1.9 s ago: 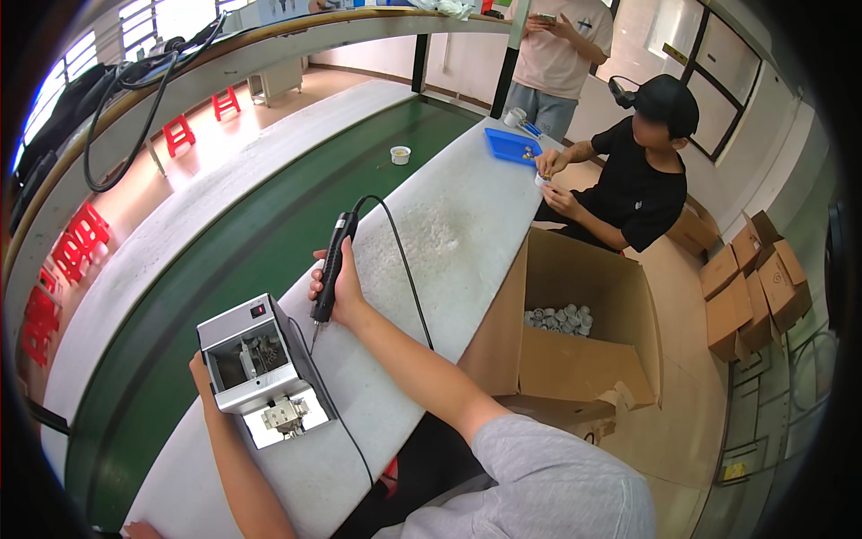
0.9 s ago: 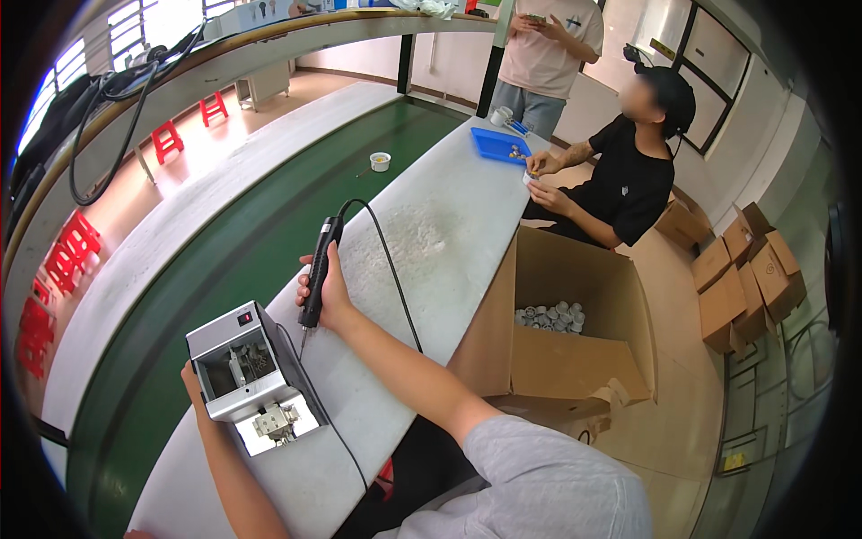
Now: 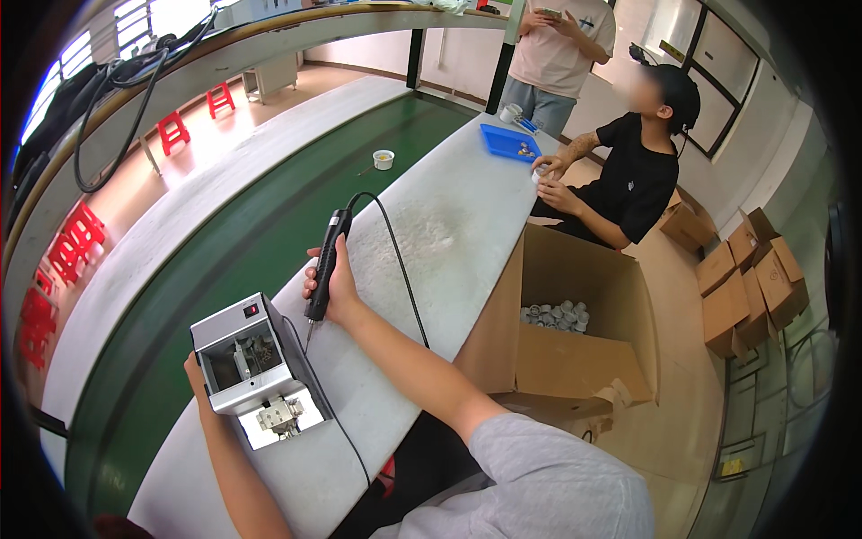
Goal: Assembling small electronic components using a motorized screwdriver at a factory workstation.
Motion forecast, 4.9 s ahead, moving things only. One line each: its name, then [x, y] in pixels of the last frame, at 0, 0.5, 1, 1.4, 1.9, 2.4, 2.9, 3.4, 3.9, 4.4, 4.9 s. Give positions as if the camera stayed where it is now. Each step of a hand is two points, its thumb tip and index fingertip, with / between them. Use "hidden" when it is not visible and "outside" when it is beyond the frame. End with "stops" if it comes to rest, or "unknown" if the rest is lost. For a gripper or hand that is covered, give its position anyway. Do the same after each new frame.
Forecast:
black electric screwdriver: [327, 265] [326, 266] [314, 269] [345, 247] [343, 248] [332, 265] [332, 265] [332, 265] [336, 263] stops
left hand: [221, 348]/[217, 346] [220, 350]/[218, 349] [210, 353]/[210, 354] [233, 328]/[236, 335] [231, 335]/[233, 337] [229, 353]/[223, 345] [227, 352]/[221, 340] [230, 351]/[222, 339] [228, 346]/[224, 335] [233, 335]/[233, 334] [230, 338]/[231, 337]
right hand: [344, 236]/[312, 253] [344, 236]/[312, 253] [334, 237]/[303, 256] [361, 219]/[329, 233] [353, 226]/[323, 244] [350, 234]/[318, 253] unknown

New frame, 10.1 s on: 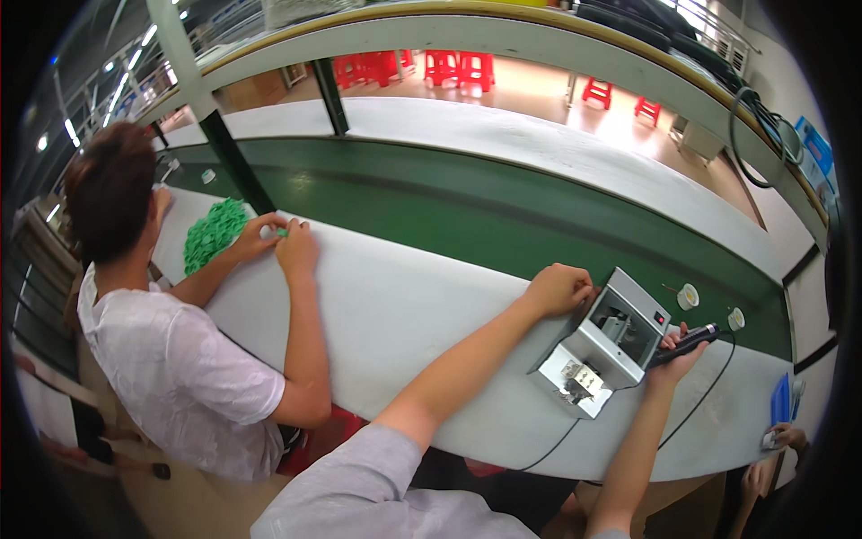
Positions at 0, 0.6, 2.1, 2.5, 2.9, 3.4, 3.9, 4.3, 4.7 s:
black electric screwdriver: [683, 345] [688, 348] [687, 357] [694, 347] [718, 375] [663, 342] [656, 365] [643, 369] [639, 420]
white round lamp housing: [688, 296] [688, 296] [663, 297] [563, 248] [503, 402] [533, 409] [537, 410] stops
left hand: [588, 291]/[586, 287] [592, 293]/[592, 289] [657, 307]/[668, 291] [581, 270]/[565, 243] [509, 425]/[508, 406] [534, 435]/[534, 418] stops
right hand: [707, 340]/[686, 322] [710, 345]/[688, 328] [709, 350]/[689, 328] [717, 343]/[701, 319] [754, 391]/[725, 330] [674, 367]/[651, 292] [644, 414]/[635, 311] [630, 420]/[609, 320] [651, 468]/[639, 362]

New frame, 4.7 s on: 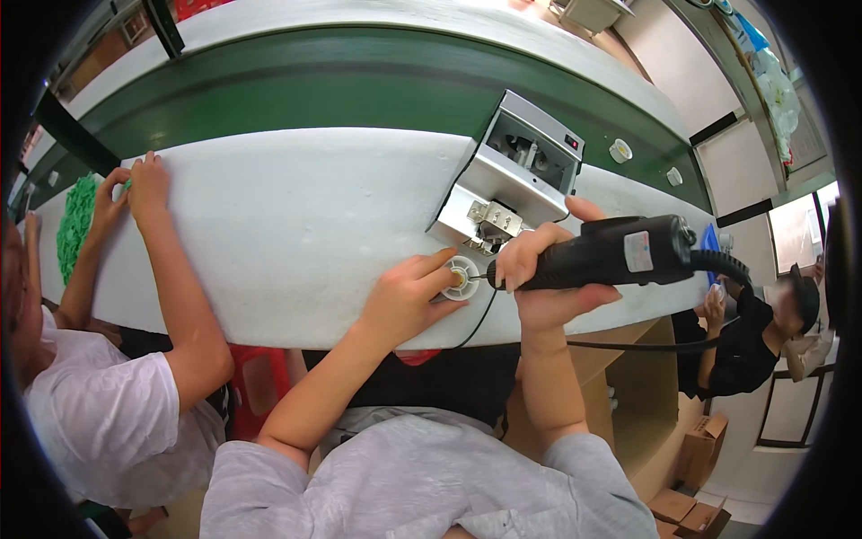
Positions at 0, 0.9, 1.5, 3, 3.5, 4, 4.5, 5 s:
black electric screwdriver: [593, 255] [581, 246] [563, 249] [582, 171] [587, 180] [601, 186] [611, 176] [615, 177]
white round lamp housing: [459, 278] [460, 277] [460, 278] [240, 169] [213, 150] [186, 129] [159, 107] [159, 107]
left hand: [462, 300]/[453, 282] [463, 301]/[454, 283] [461, 303]/[454, 282] [288, 176]/[271, 132] [501, 212]/[501, 127] [378, 90]/[396, 60] [396, 44]/[403, 47] [481, 137]/[473, 138]
right hand: [631, 313]/[569, 186] [614, 293]/[551, 188] [577, 308]/[521, 207] [614, 173]/[584, 153] [621, 177]/[587, 162] [630, 181]/[598, 163] [623, 175]/[596, 162] [630, 176]/[605, 161]

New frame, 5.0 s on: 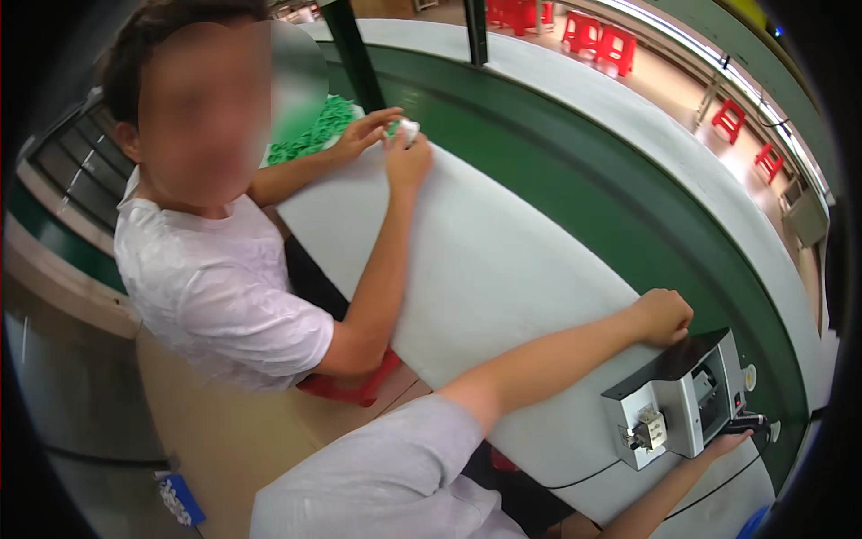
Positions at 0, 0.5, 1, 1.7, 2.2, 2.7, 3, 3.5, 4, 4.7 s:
black electric screwdriver: [742, 424] [748, 438] [725, 412] [728, 417] [738, 430] [727, 420] [726, 422] [728, 420] [741, 515] [738, 448]
white round lamp housing: [749, 377] [749, 377] [749, 377] [749, 377] [749, 377] [749, 377] [735, 358] [679, 229] [587, 433] [589, 440]
left hand: [681, 333]/[676, 329] [691, 347]/[690, 340] [644, 290]/[645, 289] [669, 326]/[671, 321] [683, 339]/[678, 333] [720, 332]/[739, 314] [717, 371]/[741, 361] [666, 237]/[661, 209] [566, 439]/[587, 424] [570, 454]/[588, 439]
right hand: [752, 430]/[745, 404] [754, 447]/[753, 427] [745, 426]/[735, 394] [748, 424]/[737, 397] [747, 432]/[742, 404] stops

